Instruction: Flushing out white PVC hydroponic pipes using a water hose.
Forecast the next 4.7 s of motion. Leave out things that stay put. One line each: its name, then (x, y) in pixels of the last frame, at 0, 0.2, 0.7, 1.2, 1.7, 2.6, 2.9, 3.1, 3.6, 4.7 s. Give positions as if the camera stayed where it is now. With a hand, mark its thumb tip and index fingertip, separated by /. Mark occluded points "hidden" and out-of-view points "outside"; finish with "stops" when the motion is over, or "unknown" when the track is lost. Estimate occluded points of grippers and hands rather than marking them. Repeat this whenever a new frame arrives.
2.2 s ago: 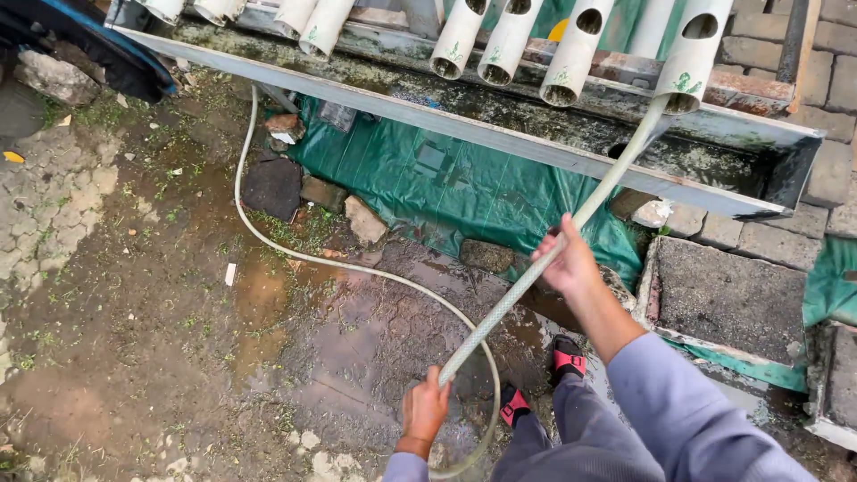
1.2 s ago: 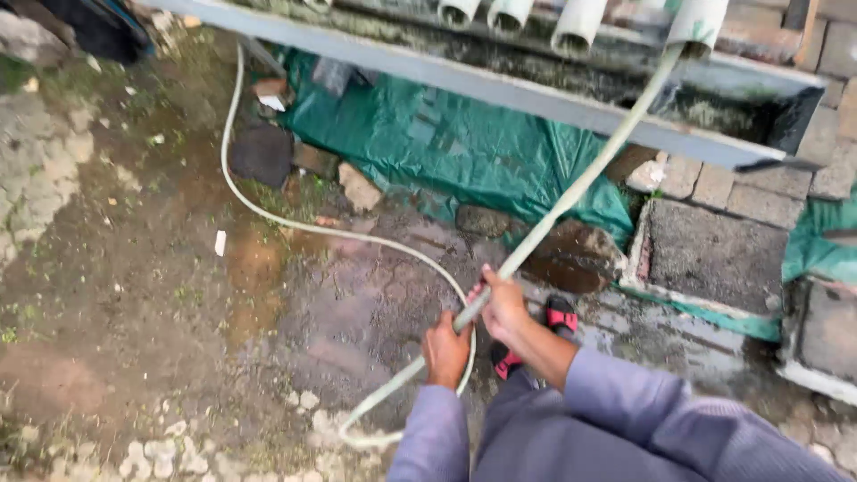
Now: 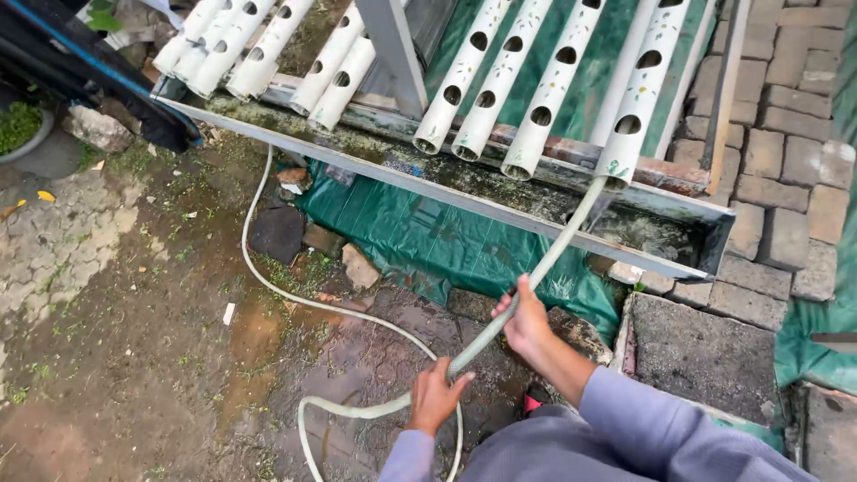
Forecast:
pale green water hose: (474, 349) (484, 352) (490, 351) (504, 331) (493, 320) (457, 350) (448, 336) (458, 347) (470, 338) (474, 337)
left hand: (468, 377)/(448, 374) (471, 370)/(453, 374) (482, 379)/(462, 386) (499, 364)/(488, 362) (476, 355)/(464, 355) (415, 399)/(402, 399) (422, 366)/(409, 367) (441, 364)/(426, 366) (470, 354)/(451, 354) (465, 360)/(449, 361)
right hand: (526, 275)/(515, 291) (525, 280)/(517, 298) (515, 293)/(507, 312) (527, 273)/(525, 288) (541, 246)/(534, 262) (526, 264)/(518, 280) (512, 264)/(505, 279) (502, 283)/(495, 299) (497, 288)/(491, 300) (514, 274)/(511, 288)

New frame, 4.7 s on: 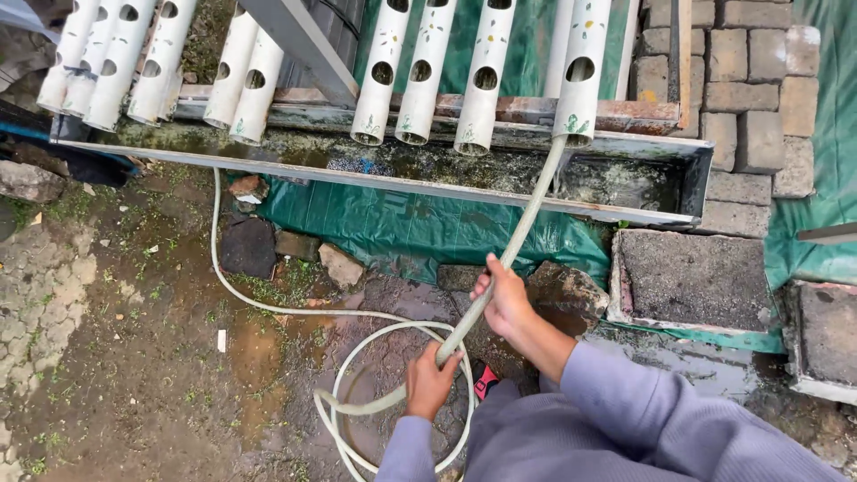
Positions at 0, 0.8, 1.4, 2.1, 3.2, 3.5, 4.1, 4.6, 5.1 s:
pale green water hose: (465, 325) (500, 313) (503, 311) (494, 314) (493, 311) (490, 325) (479, 329) (504, 295) (500, 311)
left hand: (460, 351)/(445, 354) (487, 350)/(477, 350) (488, 370)/(480, 374) (467, 392)/(459, 392) (485, 358)/(476, 358) (497, 344)/(484, 344) (482, 347)/(471, 344) (507, 313)/(495, 303) (497, 346)/(483, 349)
right hand: (492, 252)/(493, 267) (530, 219)/(528, 236) (542, 205)/(534, 226) (541, 198)/(536, 219) (523, 219)/(520, 236) (512, 246)/(511, 264) (503, 257)/(502, 273) (532, 230)/(527, 248) (546, 217)/(542, 236)

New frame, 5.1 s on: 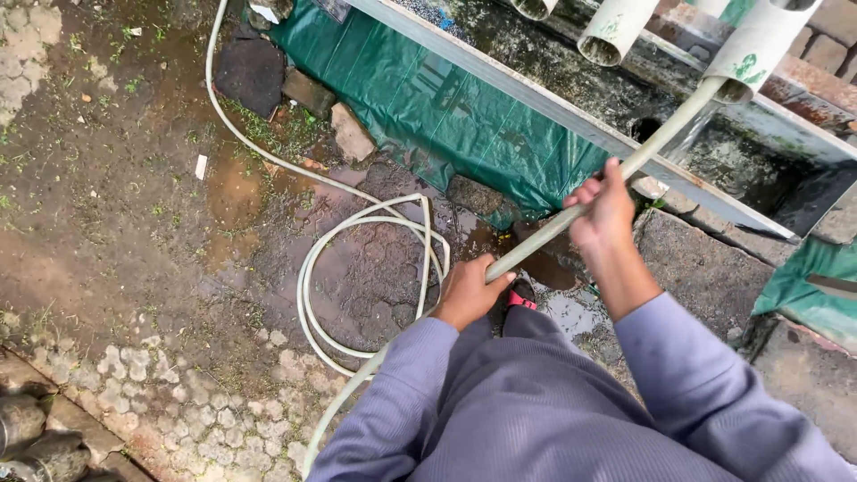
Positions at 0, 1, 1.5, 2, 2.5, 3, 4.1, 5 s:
pale green water hose: (529, 246) (533, 244) (545, 246) (543, 252) (532, 248) (523, 241) (496, 245) (494, 250)
left hand: (517, 281)/(497, 279) (516, 283)/(496, 278) (517, 288)/(495, 285) (494, 299)/(477, 295) (499, 307)/(483, 307) (509, 281)/(490, 275) (477, 270)/(458, 268) (456, 290)/(436, 289)
right hand: (617, 162)/(603, 181) (623, 145)/(614, 167) (657, 135)/(639, 157) (679, 123)/(658, 144) (631, 135)/(610, 156) (598, 151)/(578, 175) (565, 167)/(548, 189) (596, 149)/(588, 169)

